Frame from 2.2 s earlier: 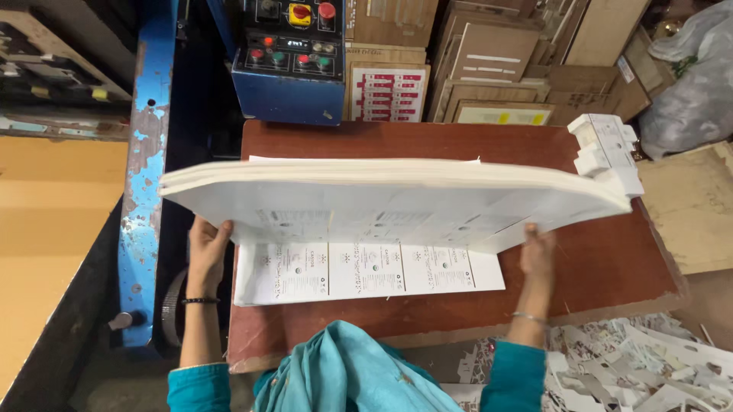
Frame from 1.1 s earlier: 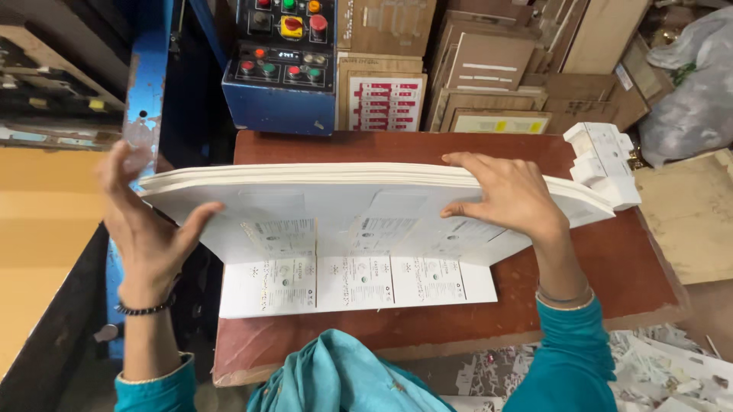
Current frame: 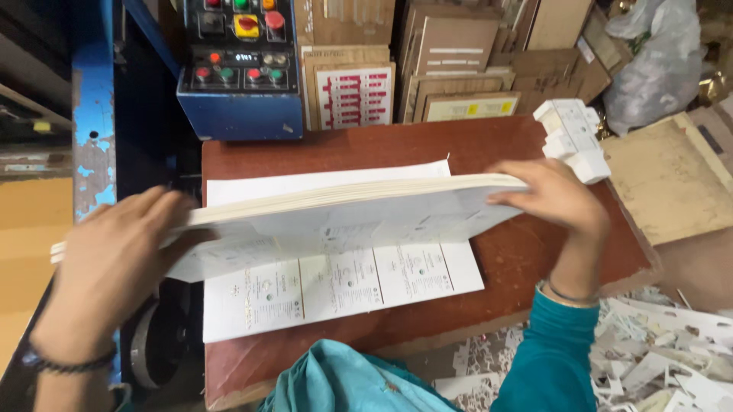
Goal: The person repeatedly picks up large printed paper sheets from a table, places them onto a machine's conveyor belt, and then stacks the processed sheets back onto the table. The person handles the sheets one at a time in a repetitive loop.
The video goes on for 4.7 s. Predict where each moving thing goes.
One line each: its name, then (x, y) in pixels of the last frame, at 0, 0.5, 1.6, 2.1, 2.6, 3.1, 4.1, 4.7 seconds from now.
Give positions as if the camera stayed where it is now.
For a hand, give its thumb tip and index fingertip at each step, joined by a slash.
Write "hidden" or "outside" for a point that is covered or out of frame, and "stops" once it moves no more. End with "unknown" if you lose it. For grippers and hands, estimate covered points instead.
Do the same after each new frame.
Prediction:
stack of printed paper sheets: (326, 220) (329, 219) (346, 234) (342, 233) (343, 236) (345, 236) stops
left hand: (212, 239)/(174, 223) (166, 250)/(167, 244) (215, 256)/(226, 261) (231, 331)/(190, 271) (225, 313)/(222, 263) (230, 318)/(222, 261) (262, 309)/(216, 257) (224, 257)/(204, 262)
right hand: (495, 200)/(496, 177) (487, 222)/(474, 210) (475, 223)/(476, 240) (471, 199)/(486, 182) (431, 156)/(439, 156) (432, 155)/(439, 156) (327, 219)/(335, 193) (325, 222)/(330, 198)

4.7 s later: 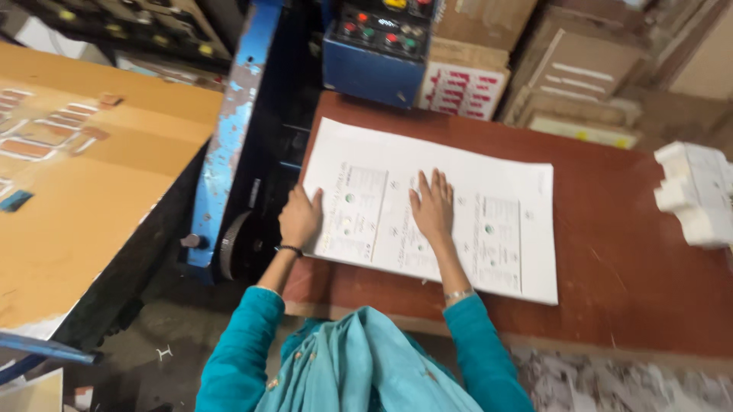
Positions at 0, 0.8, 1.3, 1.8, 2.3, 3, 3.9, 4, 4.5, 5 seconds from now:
stack of printed paper sheets: (429, 209) (412, 220) (422, 214) (430, 202) (415, 213) (422, 207) stops
left hand: (319, 190)/(301, 189) (300, 199)/(299, 208) (256, 403)/outside outside (281, 207)/(260, 199) (327, 183)/(294, 171) (319, 185)/(295, 183) (319, 184)/(295, 182) (320, 177)/(301, 182) (322, 188)/(305, 193)
right hand: (411, 191)/(422, 171) (393, 264)/(405, 241) (460, 279)/(488, 261) (479, 283)/(490, 254) (525, 264)/(534, 247) (519, 237)/(546, 227) (366, 175)/(378, 152) (368, 174)/(379, 151) (374, 173)/(383, 153) (374, 172)/(389, 149)

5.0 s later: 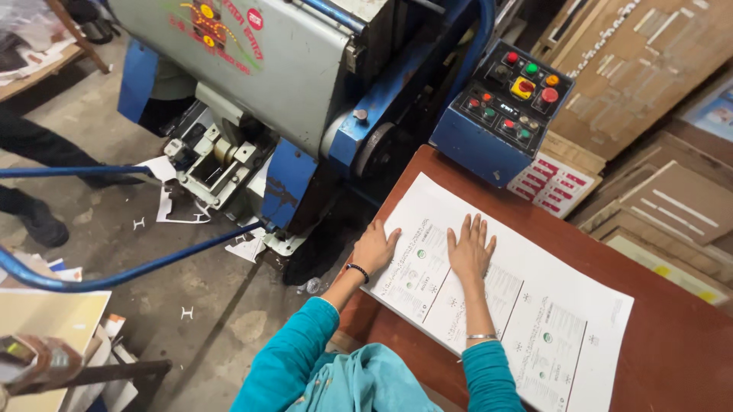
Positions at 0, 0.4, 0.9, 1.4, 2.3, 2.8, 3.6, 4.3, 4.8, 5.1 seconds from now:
left hand: (398, 231)/(380, 229) (418, 248)/(402, 212) (425, 232)/(407, 202) (419, 225)/(398, 194) (392, 216)/(379, 214) (429, 228)/(412, 202) (423, 228)/(407, 201) (423, 221)/(400, 196) (420, 216)/(396, 192) (418, 211)/(392, 196)

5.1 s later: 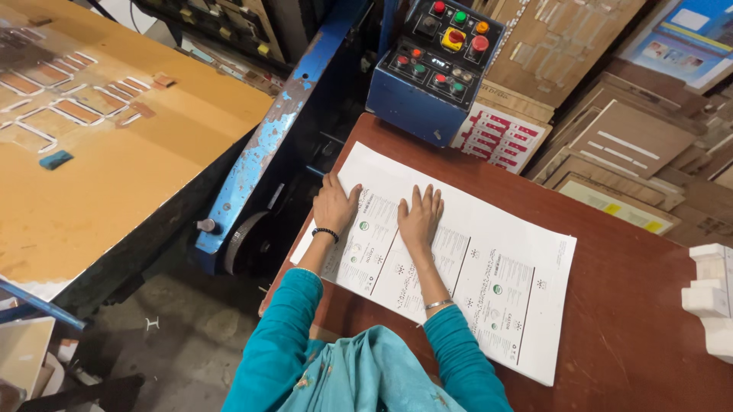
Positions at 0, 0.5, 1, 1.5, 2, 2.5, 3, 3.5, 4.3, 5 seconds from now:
stack of printed paper sheets: (438, 260) (438, 260) (438, 260) (434, 256) (421, 250) (419, 249) (419, 252) (421, 249) (419, 246) (431, 252)
left hand: (360, 187)/(332, 176) (361, 188)/(334, 176) (360, 187)/(333, 179) (355, 188)/(332, 185) (348, 187)/(326, 186) (343, 185)/(321, 193) (340, 188)/(319, 196) (340, 185)/(319, 189) (322, 180)/(315, 186) (323, 187)/(318, 188)
right hand: (403, 201)/(417, 188) (402, 202)/(417, 188) (402, 202)/(416, 187) (410, 217)/(427, 198) (544, 257)/(573, 256) (563, 267)/(577, 256) (566, 257)/(568, 259) (581, 265)/(582, 267) (585, 266)/(582, 268) (569, 257)/(571, 254)

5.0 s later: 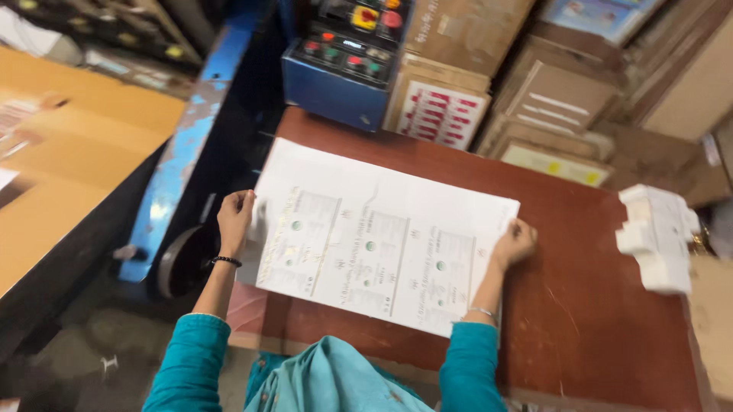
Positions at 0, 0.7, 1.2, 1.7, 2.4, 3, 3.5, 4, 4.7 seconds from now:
single printed paper sheet: (6, 179) outside outside (32, 219) (354, 252) (375, 240) stops
left hand: (249, 194)/(246, 196) outside (37, 265)/(41, 261) (122, 289)/(160, 273) (229, 250)/(232, 237) (317, 264)/(286, 224) (417, 255)/(410, 217) stops
right hand: (513, 221)/(515, 217) (467, 216)/(475, 206) (142, 254)/(142, 239) (178, 236)/(183, 195) (484, 295)/(491, 272) (515, 204)/(509, 196) (508, 206)/(512, 203) (517, 276)/(502, 276) outside

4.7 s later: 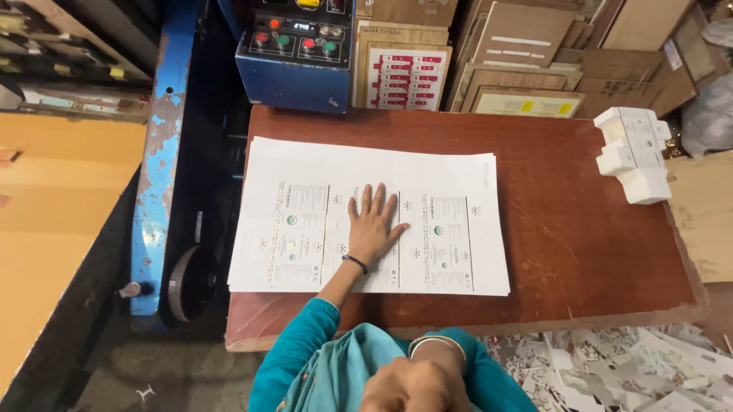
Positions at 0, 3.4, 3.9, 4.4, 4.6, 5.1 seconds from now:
left hand: (408, 225)/(392, 194) (407, 225)/(392, 196) (408, 225)/(393, 195) (409, 224)/(393, 195) (403, 221)/(382, 191) (268, 311)/(244, 244)

